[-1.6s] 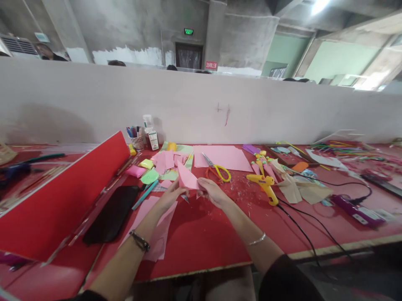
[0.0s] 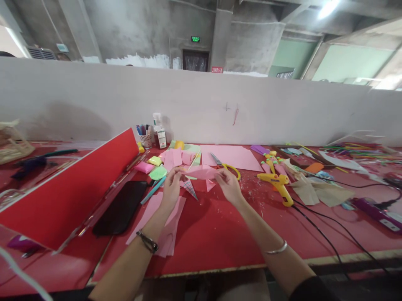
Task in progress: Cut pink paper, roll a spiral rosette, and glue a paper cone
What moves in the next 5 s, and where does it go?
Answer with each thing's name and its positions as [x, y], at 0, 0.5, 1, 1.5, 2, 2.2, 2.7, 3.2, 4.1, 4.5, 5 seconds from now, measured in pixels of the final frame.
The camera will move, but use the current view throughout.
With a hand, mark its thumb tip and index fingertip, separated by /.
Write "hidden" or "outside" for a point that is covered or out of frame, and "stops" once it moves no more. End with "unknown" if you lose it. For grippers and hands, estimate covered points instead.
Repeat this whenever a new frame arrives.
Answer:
folded pink paper: [200, 173] [200, 174] [201, 174] [203, 174] [204, 176] [204, 177] [202, 180] [199, 183] [200, 183] [201, 181] [198, 180]
left hand: [182, 173]/[184, 172] [200, 180]/[196, 185] [203, 181]/[201, 183] [202, 182]/[202, 187] [201, 183]/[198, 190] [201, 185]/[198, 190] [205, 191]/[206, 193] [201, 185]/[203, 193] [202, 184]/[202, 192] [201, 182]/[204, 186] [199, 180]/[195, 194]
right hand: [214, 174]/[214, 179] [209, 177]/[213, 182] [203, 181]/[204, 179] [203, 183]/[202, 182] [202, 184]/[203, 183] [202, 185]/[204, 187] [202, 184]/[204, 189] [201, 188]/[201, 190] [204, 182]/[205, 183] [203, 182]/[208, 173] [198, 185]/[199, 189]

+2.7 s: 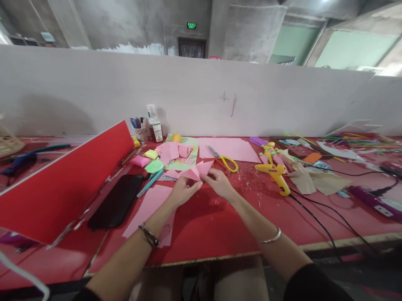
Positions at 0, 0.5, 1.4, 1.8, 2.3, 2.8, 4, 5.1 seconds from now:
left hand: [202, 183]/[202, 184] [197, 177]/[199, 184] [198, 176]/[199, 184] [197, 173]/[201, 177] [195, 171]/[191, 186] [193, 171]/[188, 185] [201, 176]/[197, 188] [197, 174]/[189, 185]
right hand: [198, 176]/[201, 180] [197, 180]/[197, 182] [200, 174]/[201, 175] [198, 173]/[204, 165] [194, 176]/[195, 181] [195, 177]/[196, 189] [197, 182]/[205, 191] [204, 176]/[197, 176]

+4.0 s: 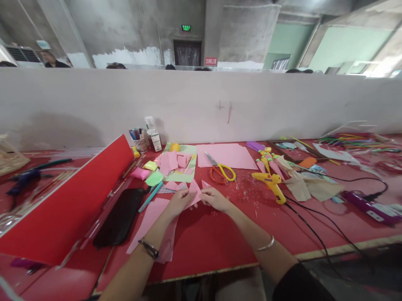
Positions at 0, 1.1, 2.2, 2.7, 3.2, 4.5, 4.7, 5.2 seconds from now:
left hand: [199, 191]/[196, 201] [195, 188]/[188, 198] [203, 195]/[196, 201] [201, 192]/[198, 195] [192, 183]/[188, 195] [200, 191]/[192, 198] [199, 189]/[191, 199] [197, 187]/[190, 199]
right hand: [196, 196]/[204, 204] [202, 189]/[196, 189] [198, 190]/[200, 185] [196, 191]/[202, 199] [202, 194]/[196, 191] [198, 189]/[199, 186] [198, 190]/[199, 187] [197, 189]/[198, 190]

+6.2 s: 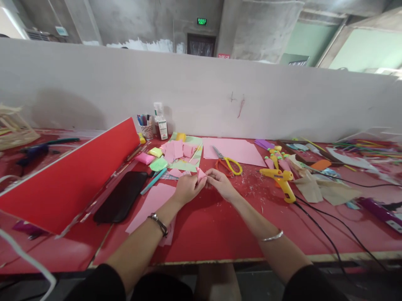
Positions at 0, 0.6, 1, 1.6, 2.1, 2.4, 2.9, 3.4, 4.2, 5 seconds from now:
folded pink paper: [201, 175] [202, 183] [203, 194] [203, 182] [198, 188] [199, 189] [199, 188] [198, 189] [196, 196] [199, 189]
left hand: [205, 177]/[195, 189] [209, 186]/[208, 195] [208, 187]/[206, 200] [205, 180]/[203, 193] [197, 182]/[198, 182] [185, 182]/[189, 182] [110, 202]/[109, 187] [113, 204]/[113, 189] [196, 192]/[192, 196] [195, 188]/[190, 200]
right hand: [205, 177]/[205, 180] [205, 177]/[208, 185] [205, 184]/[207, 194] [205, 177]/[206, 186] [200, 184]/[202, 194] [201, 185]/[205, 195] [202, 185]/[206, 195] [201, 185]/[206, 195] [196, 187]/[201, 200] [197, 181]/[203, 201]

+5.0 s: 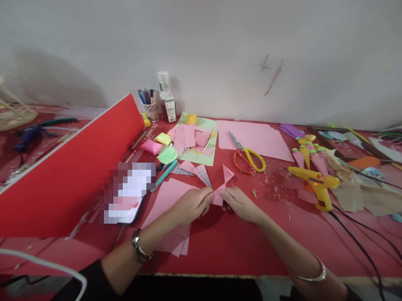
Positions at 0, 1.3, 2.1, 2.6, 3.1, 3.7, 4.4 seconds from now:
folded pink paper: [219, 196] [216, 196] [219, 201] [218, 196] [214, 199] [221, 202] [221, 207]
left hand: [214, 193]/[207, 207] [214, 195]/[206, 208] [218, 199]/[209, 211] [215, 194]/[209, 208] [212, 195]/[204, 207] [215, 197]/[209, 214] [216, 199]/[206, 224]
right hand: [219, 190]/[223, 208] [213, 194]/[220, 207] [219, 190]/[228, 204] [217, 192]/[227, 204] [214, 197]/[224, 209] [219, 193]/[220, 200] [224, 198]/[223, 203]

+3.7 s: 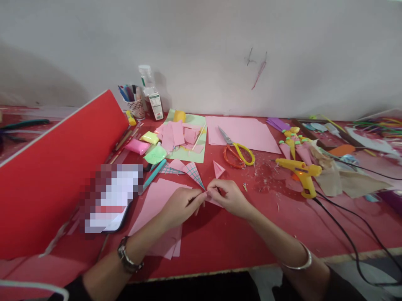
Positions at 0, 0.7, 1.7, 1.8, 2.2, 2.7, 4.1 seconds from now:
folded pink paper: [212, 199] [212, 204] [212, 203] [211, 202] [212, 202] [212, 192] [207, 192]
left hand: [206, 195]/[200, 212] [206, 196]/[197, 222] [208, 199]/[193, 215] [207, 198]/[193, 214] [207, 198]/[192, 215] [205, 191]/[204, 207] [207, 194]/[207, 210]
right hand: [209, 190]/[211, 197] [215, 194]/[214, 200] [216, 196]/[216, 204] [216, 195]/[217, 203] [219, 193]/[219, 200] [212, 186]/[212, 192] [212, 196]/[207, 198]

